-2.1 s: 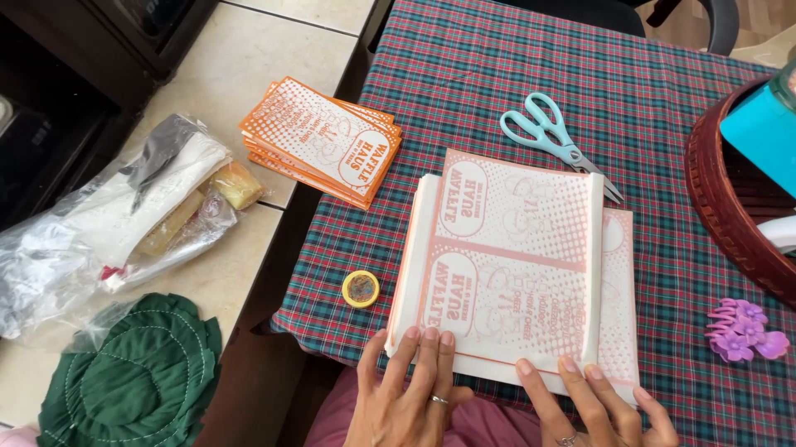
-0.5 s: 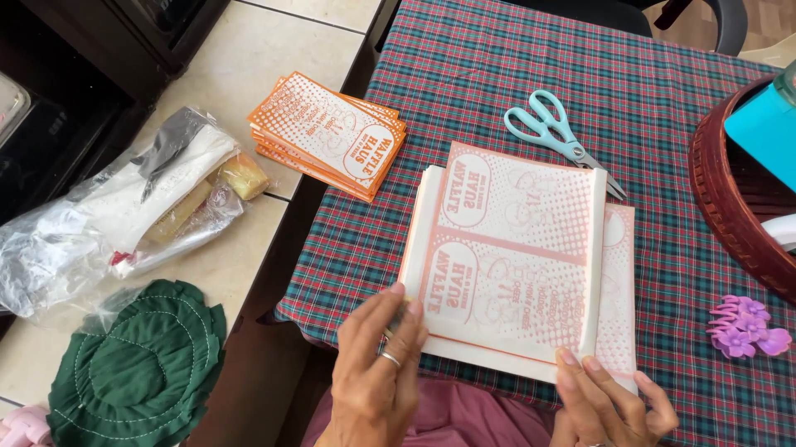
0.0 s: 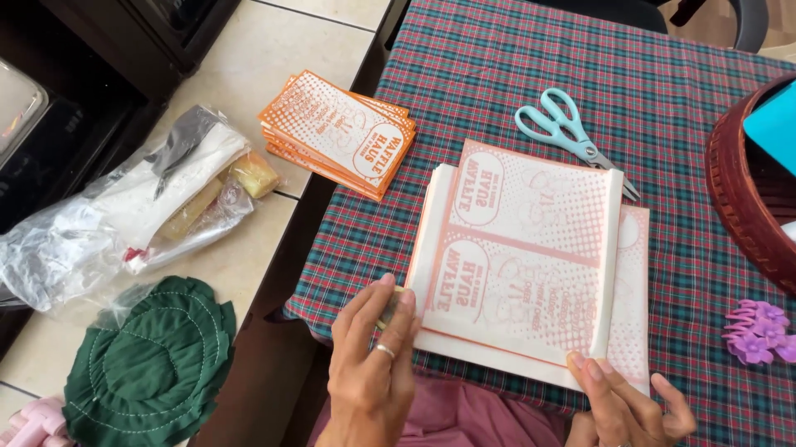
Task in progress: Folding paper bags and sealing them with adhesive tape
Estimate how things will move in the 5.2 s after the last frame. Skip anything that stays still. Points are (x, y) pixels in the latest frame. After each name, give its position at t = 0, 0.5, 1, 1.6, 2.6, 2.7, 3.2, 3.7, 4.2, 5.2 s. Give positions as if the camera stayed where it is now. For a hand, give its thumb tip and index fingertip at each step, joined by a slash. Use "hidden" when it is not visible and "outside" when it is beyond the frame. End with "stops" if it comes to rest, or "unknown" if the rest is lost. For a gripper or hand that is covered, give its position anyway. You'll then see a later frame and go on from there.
small yellow tape roll: (392, 307) (395, 310) (383, 307) (370, 303) (658, 371) (676, 388) (661, 374) (600, 232) (675, 306) (676, 308)
Waffle Haus paper bag sheet: (522, 248) (523, 247) (521, 248) (518, 250) (521, 256) (521, 256) (503, 265) (499, 261) (490, 296) (462, 411)
left hand: (413, 316)/(409, 294) (416, 318)/(415, 296) (412, 323)/(410, 302) (393, 312)/(388, 288) (520, 378)/(515, 355) (520, 378)/(518, 355) (530, 420)/(553, 407) (556, 401)/(571, 385) (571, 432)/(563, 429) (548, 400)/(560, 356)
right hand: (616, 384)/(591, 364) (614, 394)/(587, 367) (617, 401)/(578, 369) (613, 393)/(580, 369) (636, 378)/(661, 375) (661, 390)/(687, 387) (641, 368)/(664, 364) (575, 242)/(594, 231) (665, 306)/(674, 299) (548, 433)/(563, 411)

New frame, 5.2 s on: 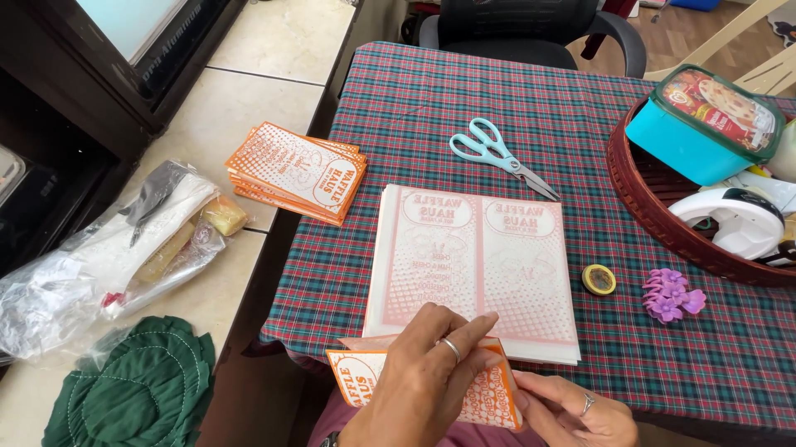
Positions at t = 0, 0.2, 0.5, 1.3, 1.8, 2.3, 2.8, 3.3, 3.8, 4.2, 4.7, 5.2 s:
small yellow tape roll: (598, 279) (598, 279) (598, 279) (598, 279) (598, 279) (598, 279) (598, 279) (598, 279) (598, 279) (598, 279) (593, 272) (539, 288)
Waffle Haus paper bag sheet: (429, 382) (428, 386) (446, 385) (442, 409) (444, 402) (447, 401) (502, 291) (462, 258) stops
left hand: (490, 351)/(492, 311) (490, 346)/(492, 338) (468, 343)/(469, 334) (450, 362)/(449, 353) (442, 351)/(438, 354) (442, 364)/(437, 367) (527, 365)/(554, 376) (430, 335)/(433, 328) (432, 332)/(432, 324) (433, 312)/(426, 326) (435, 315)/(431, 321) (439, 315)/(448, 313)
right hand: (508, 397)/(516, 373) (511, 400)/(511, 376) (515, 436)/(513, 408) (522, 423)/(515, 414) (506, 421)/(503, 408) (499, 410)/(512, 379) (629, 418)/(650, 369) (507, 337)/(493, 329) (506, 337)/(493, 329) (505, 336)/(493, 329) (595, 280)/(602, 269) (532, 298)/(539, 278)

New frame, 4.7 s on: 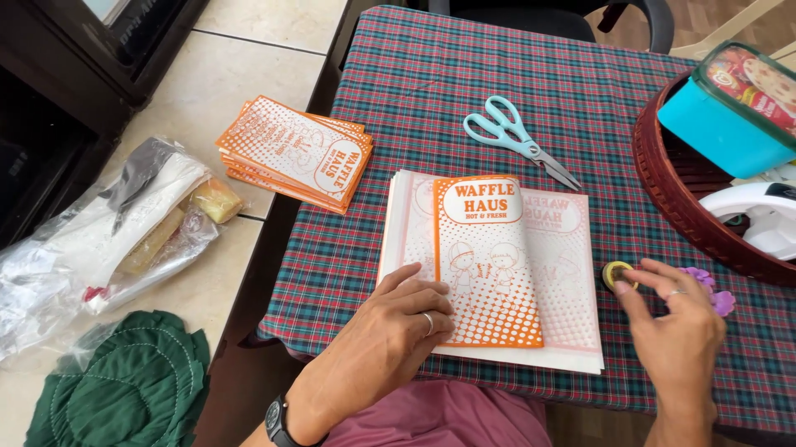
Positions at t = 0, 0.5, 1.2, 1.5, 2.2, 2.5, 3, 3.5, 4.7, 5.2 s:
small yellow tape roll: (619, 276) (571, 302) (516, 331) (528, 278) (520, 200) (510, 238) (570, 334) (647, 334) (638, 320) (639, 318)
Waffle Haus paper bag sheet: (486, 262) (486, 263) (484, 259) (484, 262) (482, 263) (482, 266) (486, 268) (489, 275) (296, 139) (296, 139)
left hand: (455, 330)/(449, 335) (458, 329)/(466, 325) (449, 342)/(495, 335) (456, 342)/(493, 338) (444, 339)/(493, 333) (441, 329)/(479, 311) (451, 336)/(472, 306) (489, 363)/(480, 343) (303, 172)/(290, 144) (415, 359)/(403, 320)
right hand: (620, 284)/(628, 273) (561, 311)/(571, 291) (499, 346)/(512, 318) (509, 294)/(521, 269) (503, 215)/(513, 197) (496, 254)/(506, 242) (556, 339)/(571, 321) (634, 330)/(650, 317) (628, 319)/(664, 307) (563, 373)/(572, 331)

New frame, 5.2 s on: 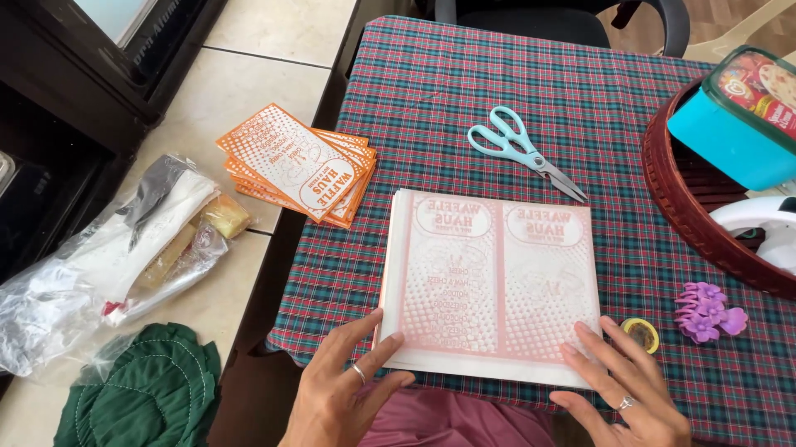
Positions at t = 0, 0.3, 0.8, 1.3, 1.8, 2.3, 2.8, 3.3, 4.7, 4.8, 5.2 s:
left hand: (410, 374)/(397, 337) (406, 370)/(395, 343) (411, 372)/(388, 332) (406, 363)/(391, 339) (404, 363)/(392, 348) (405, 364)/(391, 347) (406, 368)/(382, 337) (401, 367)/(390, 353) stops
right hand: (558, 390)/(566, 348) (558, 384)/(564, 352) (564, 387)/(590, 346) (575, 389)/(596, 351) (578, 388)/(593, 354) (586, 391)/(594, 351) (581, 392)/(599, 351) (582, 394)/(593, 352) (568, 380)/(576, 351) (544, 379)/(546, 357) (499, 375)/(503, 357)

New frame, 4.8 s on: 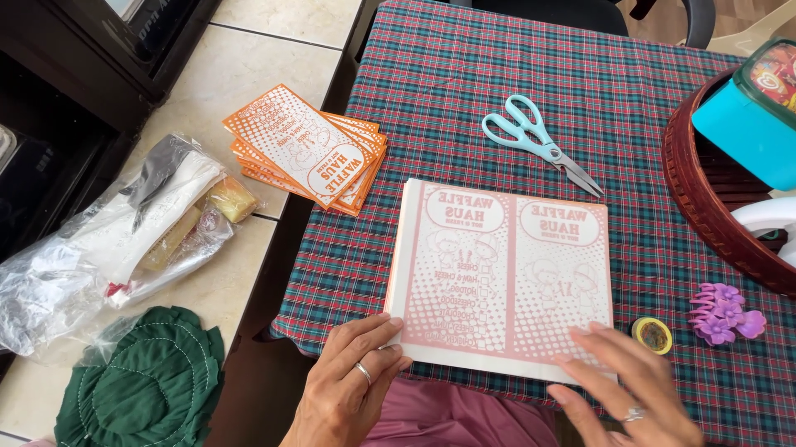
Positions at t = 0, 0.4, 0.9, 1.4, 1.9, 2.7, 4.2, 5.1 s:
right hand: (555, 380)/(559, 359) (509, 374)/(515, 356) (507, 371)/(513, 357) (506, 370)/(512, 358) (503, 370)/(513, 358) (575, 393)/(600, 336) (498, 372)/(506, 355) (500, 375)/(506, 356)

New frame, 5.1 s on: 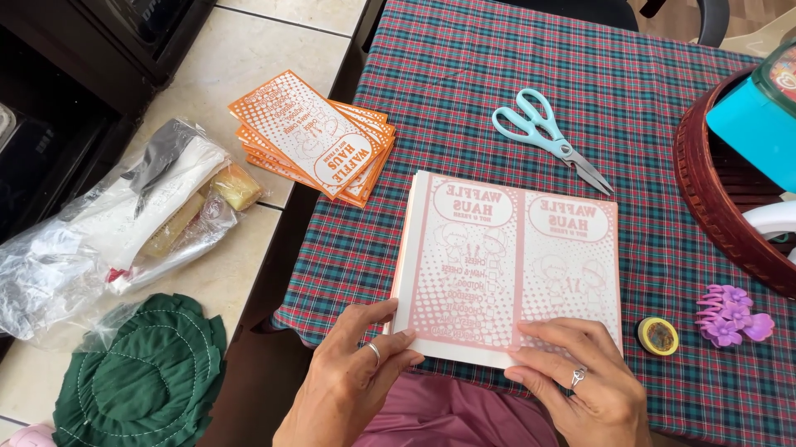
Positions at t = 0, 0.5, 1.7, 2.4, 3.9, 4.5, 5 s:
left hand: (417, 353)/(408, 339) (420, 358)/(409, 334) (417, 363)/(402, 333) (408, 350)/(397, 333) (417, 341)/(400, 335) (418, 328)/(403, 332) (414, 327)/(401, 335)
right hand: (506, 370)/(513, 351) (508, 363)/(513, 350) (509, 362)/(512, 347) (506, 360)/(511, 348) (514, 351)/(515, 342) stops

